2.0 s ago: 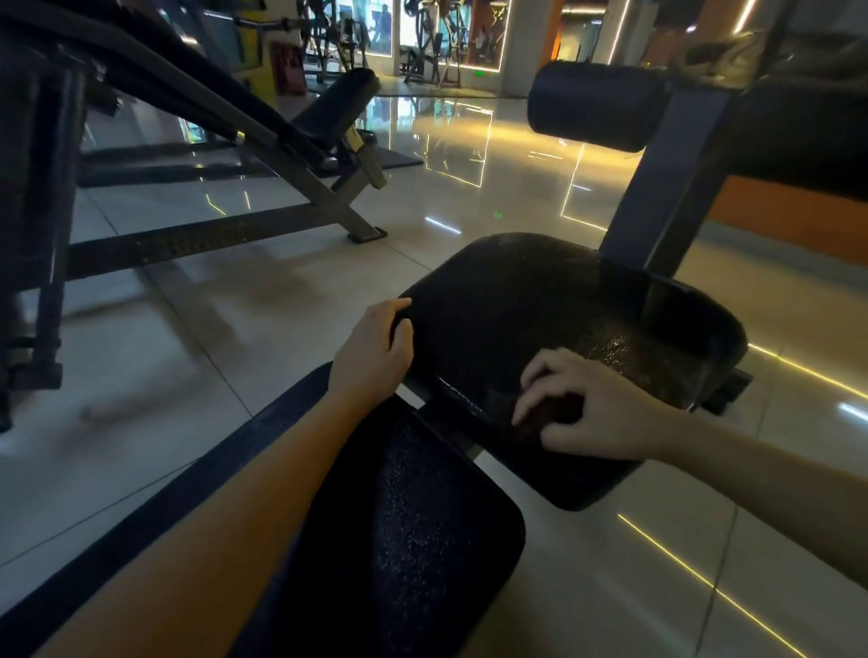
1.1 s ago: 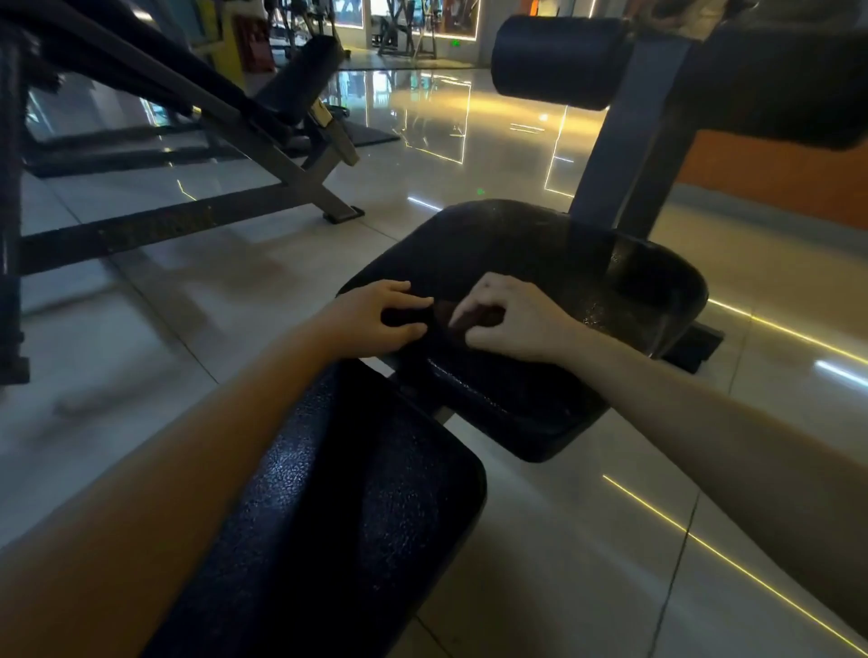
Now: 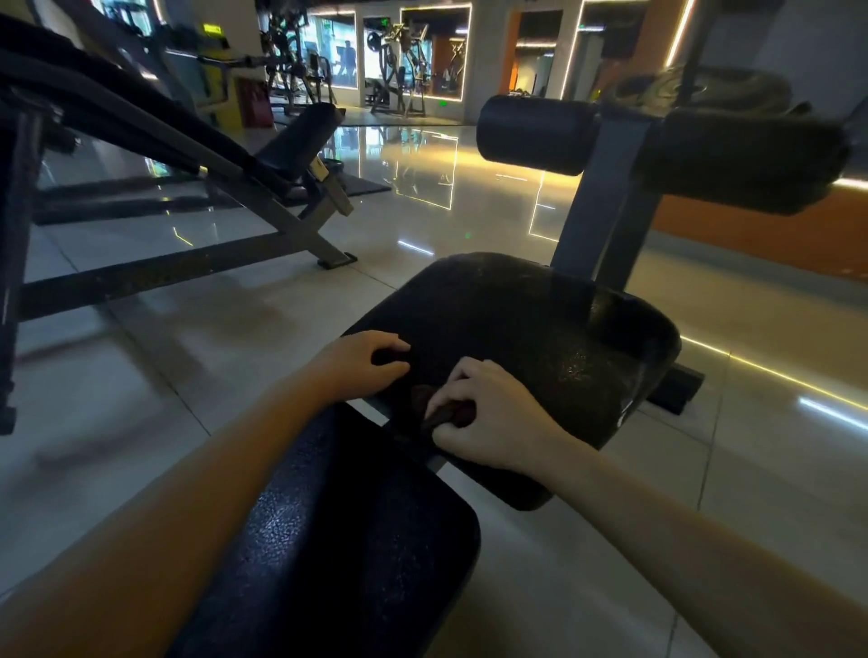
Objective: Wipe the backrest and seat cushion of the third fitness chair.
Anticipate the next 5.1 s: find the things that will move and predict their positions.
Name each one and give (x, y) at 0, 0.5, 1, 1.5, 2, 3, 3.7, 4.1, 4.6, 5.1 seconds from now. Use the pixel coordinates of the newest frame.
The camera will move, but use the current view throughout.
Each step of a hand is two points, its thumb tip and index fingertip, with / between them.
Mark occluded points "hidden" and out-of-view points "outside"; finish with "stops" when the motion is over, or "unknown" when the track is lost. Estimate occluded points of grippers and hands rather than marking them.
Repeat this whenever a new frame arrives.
dark brown cleaning cloth: (445, 410) (438, 391) (572, 349) (556, 390) (557, 432) (613, 428) (623, 416) (602, 452) (611, 453) (657, 405)
left hand: (407, 362)/(410, 342) (411, 349)/(421, 336) (415, 361)/(420, 339) (434, 371)/(441, 350) (528, 366)/(530, 346) (527, 368)/(534, 346) (566, 371)/(593, 357) (561, 373)/(591, 361) stops
right hand: (431, 424)/(421, 417) (420, 403)/(412, 389) (557, 352)/(549, 338) (545, 392)/(529, 372) (562, 454)/(539, 423) (603, 440)/(595, 408) (620, 431)/(624, 395) (592, 467)/(597, 431) (595, 463)/(603, 427) (648, 403)/(659, 382)

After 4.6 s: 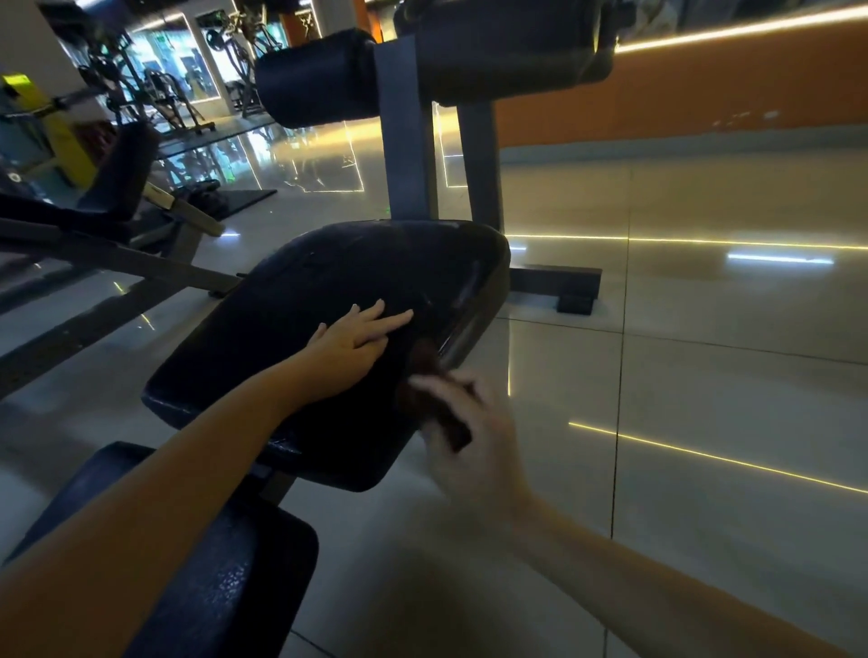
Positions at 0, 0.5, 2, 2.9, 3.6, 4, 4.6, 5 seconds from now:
dark brown cleaning cloth: (434, 397) (486, 327) (446, 413) (491, 333) (473, 404) (490, 376) (428, 366) (466, 370)
left hand: (383, 333)/(414, 306) (384, 333)/(416, 308) (388, 335)/(421, 308) (386, 329)/(416, 309) (406, 351)/(432, 324) (459, 350)/(464, 338) (399, 334)/(405, 331) (450, 338)/(456, 336)
right hand: (424, 414)/(418, 375) (476, 329)/(482, 303) (436, 422)/(429, 389) (478, 325)/(482, 304) (460, 371)/(441, 362) (499, 323)/(448, 344) (466, 338)/(463, 317) (491, 282)/(471, 252)

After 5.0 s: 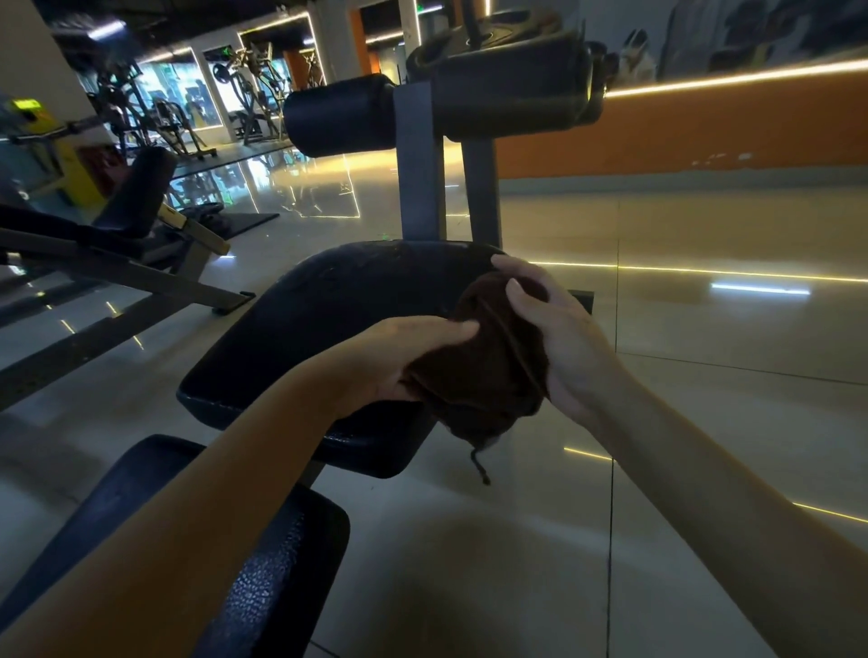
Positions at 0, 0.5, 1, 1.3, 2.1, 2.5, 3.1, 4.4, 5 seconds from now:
dark brown cleaning cloth: (486, 364) (517, 360) (470, 363) (450, 366) (465, 316) (543, 320) (479, 301) (365, 207) (393, 318)
left hand: (474, 334)/(474, 336) (489, 372)/(493, 353) (476, 293)/(484, 308) (474, 300)/(477, 315) (453, 256)/(454, 290) (495, 269)/(485, 269) (417, 188)/(419, 204) (253, 143)/(261, 142) (319, 289)/(315, 283)
right hand: (508, 288)/(490, 262) (506, 275)/(489, 240) (487, 313)/(498, 286) (477, 348)/(481, 327) (508, 178)/(484, 181) (504, 169)/(480, 177) (527, 190)/(497, 192) (433, 135)/(455, 141) (442, 261)/(460, 250)

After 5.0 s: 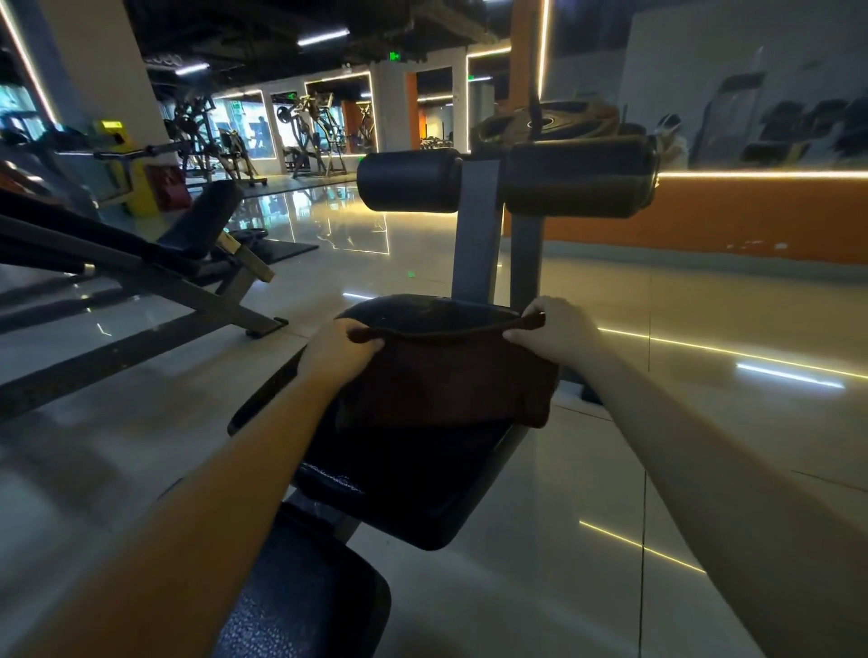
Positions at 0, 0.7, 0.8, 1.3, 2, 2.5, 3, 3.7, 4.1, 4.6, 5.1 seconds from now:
dark brown cleaning cloth: (448, 380) (452, 385) (449, 379) (455, 349) (583, 366) (552, 390) (520, 408) (533, 388) (488, 441) (499, 459) (523, 496)
left hand: (381, 343)/(377, 337) (440, 417)/(427, 405) (442, 398)/(428, 395) (436, 276)/(454, 296) (506, 358)/(506, 336) (500, 393)/(508, 371) (484, 389)/(496, 367) (470, 387)/(482, 368) (470, 386)/(481, 367) (466, 409)/(489, 386) (461, 427)/(485, 396)
right hand: (502, 332)/(519, 322) (477, 401)/(490, 407) (471, 369)/(482, 382) (426, 270)/(418, 293) (584, 328)/(582, 328) (555, 359)/(541, 360) (508, 399)/(504, 382) (532, 380)/(520, 368) (483, 432)/(472, 424) (489, 462)/(488, 429) (511, 472)/(511, 440)

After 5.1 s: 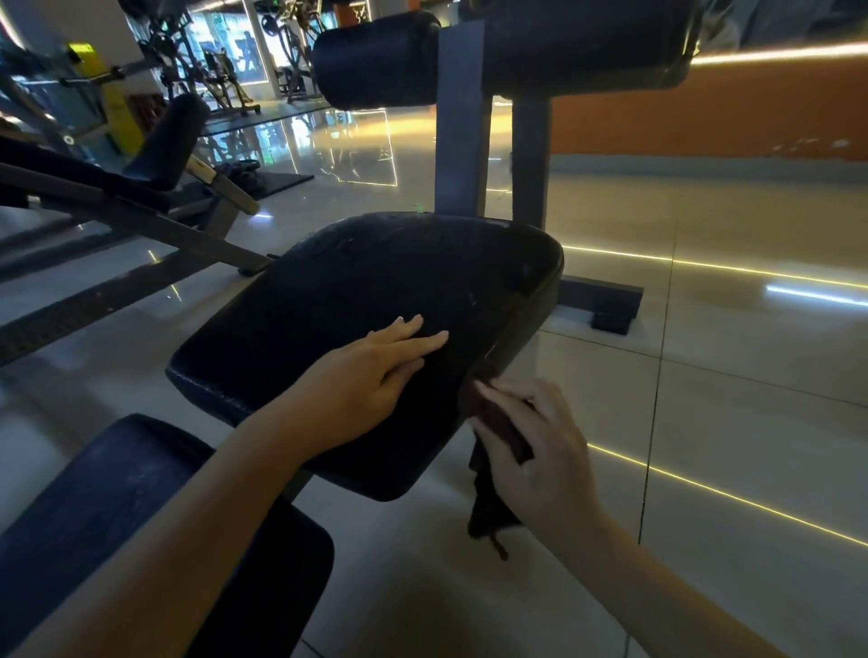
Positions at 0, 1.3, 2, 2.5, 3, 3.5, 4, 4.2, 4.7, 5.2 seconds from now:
dark brown cleaning cloth: (495, 441) (479, 402) (536, 348) (509, 359) (482, 407) (505, 387) (503, 393) (454, 454) (412, 438) (492, 300)
left hand: (422, 363)/(453, 324) (424, 357)/(454, 327) (425, 357)/(457, 329) (423, 359)/(459, 328) (423, 359)/(457, 330) (423, 357)/(454, 326) (421, 359)/(452, 328) (421, 360)/(453, 332) (360, 370)/(391, 340) (395, 357)/(420, 331)
right hand: (481, 414)/(485, 376) (459, 387)/(463, 362) (519, 318)/(529, 303) (492, 342)/(497, 318) (463, 393)/(462, 369) (488, 370)/(489, 347) (484, 373)/(493, 351) (433, 438)/(436, 415) (378, 429)/(387, 412) (469, 286)/(480, 277)

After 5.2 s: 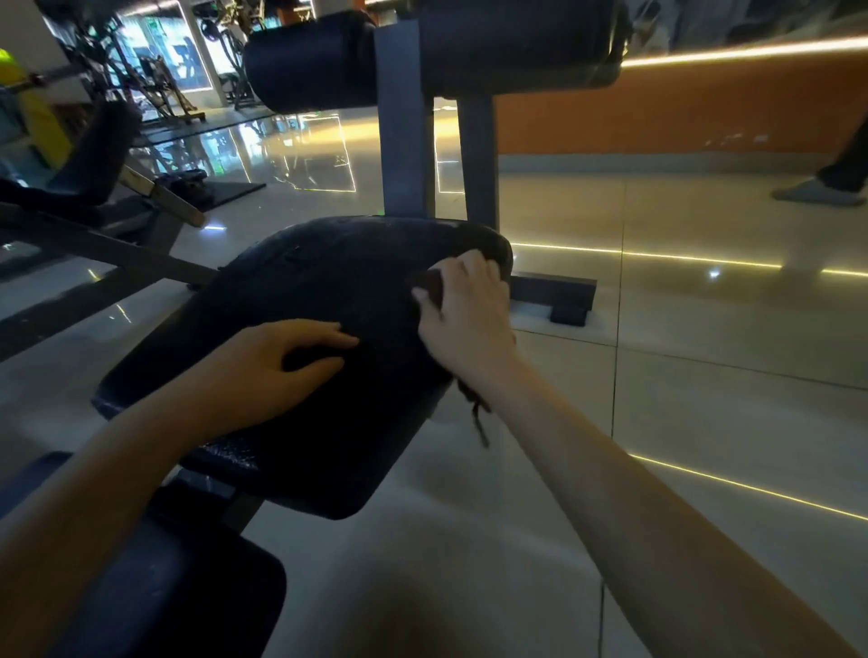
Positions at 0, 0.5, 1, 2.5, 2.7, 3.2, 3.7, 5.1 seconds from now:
dark brown cleaning cloth: (441, 298) (478, 246) (457, 279) (403, 244) (339, 327) (438, 236) (375, 264) (376, 259)
left hand: (342, 365)/(367, 336) (425, 325)/(430, 288) (416, 331)/(427, 295) (318, 319)/(304, 256) (318, 344)/(299, 252) (298, 338)/(313, 274) (341, 303)/(335, 268) (331, 303)/(331, 267)
right hand: (416, 286)/(427, 277) (446, 231)/(474, 233) (438, 278)/(426, 253) (390, 232)/(377, 225) (329, 319)/(309, 314) (429, 211)/(424, 218) (346, 244)/(339, 247) (356, 236)/(345, 229)

